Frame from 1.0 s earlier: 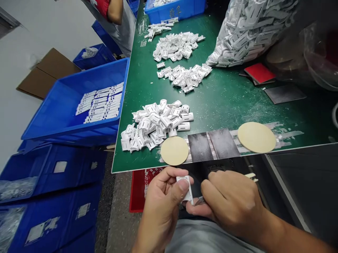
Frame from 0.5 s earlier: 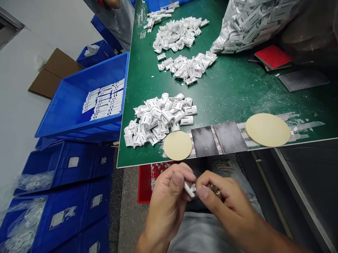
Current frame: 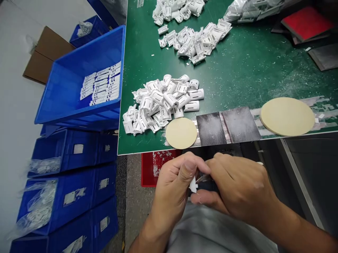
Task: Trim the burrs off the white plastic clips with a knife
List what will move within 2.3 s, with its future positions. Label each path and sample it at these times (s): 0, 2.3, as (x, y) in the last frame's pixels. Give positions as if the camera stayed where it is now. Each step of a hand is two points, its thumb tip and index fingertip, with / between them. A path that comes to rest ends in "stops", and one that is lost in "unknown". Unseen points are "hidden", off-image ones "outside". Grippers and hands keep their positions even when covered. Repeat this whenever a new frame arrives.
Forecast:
small metal trimming knife: (203, 179) (243, 171)
left hand: (193, 155)/(208, 173) (154, 34)/(158, 35)
right hand: (193, 200)/(210, 180) (235, 179)/(212, 173)

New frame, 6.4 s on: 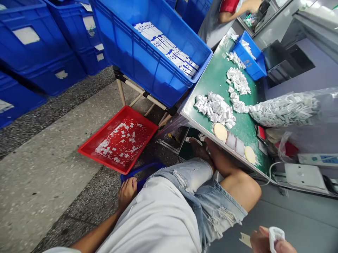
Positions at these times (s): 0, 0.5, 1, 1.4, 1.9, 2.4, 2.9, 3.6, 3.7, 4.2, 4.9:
small metal trimming knife: hidden (300, 209) (275, 149) (285, 139) (282, 115) (266, 121) (263, 122) (263, 124) (264, 122) (264, 122) (269, 124)
white plastic clip: hidden (278, 188) (265, 138) (286, 120) (275, 109) (266, 115) (261, 117) (262, 116) (262, 117) (261, 117) (264, 115)

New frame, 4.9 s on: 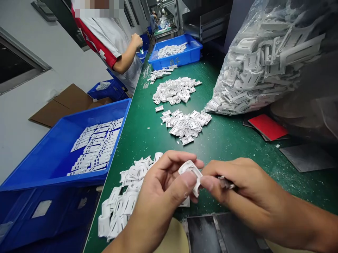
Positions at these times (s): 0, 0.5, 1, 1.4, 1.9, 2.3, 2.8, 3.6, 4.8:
small metal trimming knife: (226, 183) (220, 182) (210, 181) (210, 186) (212, 193) (218, 189) (219, 183) (228, 190) (239, 195)
white plastic clip: (191, 176) (190, 181) (200, 193) (200, 191) (200, 192) hidden hidden hidden hidden
white plastic clip: hidden hidden hidden hidden hidden hidden hidden (203, 170) (205, 180)
left hand: (194, 167)/(194, 158) (184, 156)/(196, 170) (195, 166)/(202, 186) (195, 166)/(202, 185) (197, 169)/(204, 189) (157, 145)/(155, 163) (175, 131)/(169, 132) (198, 174)/(202, 166) outside
right hand: (204, 180)/(208, 201) (204, 201)/(206, 177) (200, 209)/(214, 185) (203, 206)/(218, 190) (202, 208)/(221, 195) (205, 201)/(223, 194) (206, 193)/(223, 191) (210, 185)/(203, 181) (211, 187)/(224, 204)

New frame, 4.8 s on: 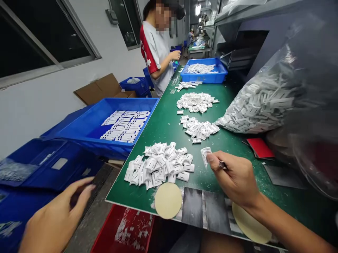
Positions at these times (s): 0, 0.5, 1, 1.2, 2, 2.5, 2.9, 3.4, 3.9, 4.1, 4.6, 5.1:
small metal trimming knife: (222, 165) (218, 159) (212, 161) (214, 160) (213, 161) (214, 162) (214, 163) (218, 168) (220, 160) (214, 160) (214, 163) (214, 164)
white plastic clip: (206, 155) (199, 144) (200, 156) (200, 157) (201, 157) (201, 157) (201, 157) (201, 157) (205, 156) (200, 157) (202, 160) (203, 161)
left hand: (99, 190)/(101, 180) (202, 137)/(206, 137) (203, 147)/(209, 148) (205, 148)/(210, 149) (205, 148)/(209, 149) (205, 148)/(209, 149) (204, 148)/(209, 149) (205, 147)/(208, 148) (204, 145)/(208, 148) (204, 145)/(209, 152) (208, 150)/(211, 157) (207, 149)/(209, 158)
right hand: (209, 157)/(213, 171) (206, 158)/(207, 152) (202, 167)/(214, 164) (202, 169)/(215, 163) (203, 167)/(219, 166) (203, 166)/(220, 168) (204, 166)/(222, 170) (205, 170)/(219, 172) (208, 156)/(206, 159) (203, 167)/(208, 158) (201, 169)/(217, 166) (203, 169)/(220, 168)

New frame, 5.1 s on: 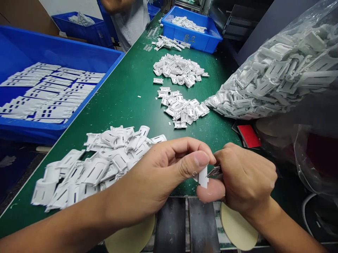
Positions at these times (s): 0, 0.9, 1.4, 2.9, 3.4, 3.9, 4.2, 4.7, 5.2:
small metal trimming knife: (214, 172) (214, 180) (207, 142) (217, 190) (250, 184) (231, 175) (235, 175) (213, 166) (215, 162)
white plastic clip: hidden hidden hidden (193, 149) (210, 151) (203, 147) (200, 138) (196, 152) (198, 159)
left hand: (212, 151)/(214, 168) (211, 151)/(216, 168) (166, 136)/(155, 144) (188, 148)/(178, 156) unknown
right hand: (201, 192)/(217, 173) (205, 196)/(221, 184) (195, 144)/(199, 137) (197, 158)/(197, 160) (216, 154)/(214, 159) (211, 148)/(210, 154) (209, 153)/(210, 146) (196, 187)/(210, 159) (198, 184)/(220, 164)

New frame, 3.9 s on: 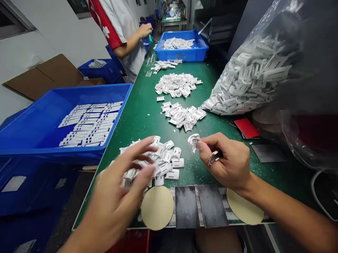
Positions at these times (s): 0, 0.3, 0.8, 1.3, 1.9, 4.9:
small metal trimming knife: (214, 157) (217, 157) (204, 154) (206, 151) (206, 154) hidden
white plastic clip: (194, 142) (191, 137) (188, 145) (192, 151) (192, 150) hidden
left hand: (160, 169)/(164, 143) (197, 133)/(203, 128) (193, 141)/(197, 136) (196, 146)/(200, 142) (195, 147)/(199, 141) (24, 232)/(42, 217)
right hand: (198, 142)/(200, 146) (198, 145)/(199, 140) (191, 168)/(204, 151) (192, 165)/(213, 154) (194, 164)/(219, 157) unknown

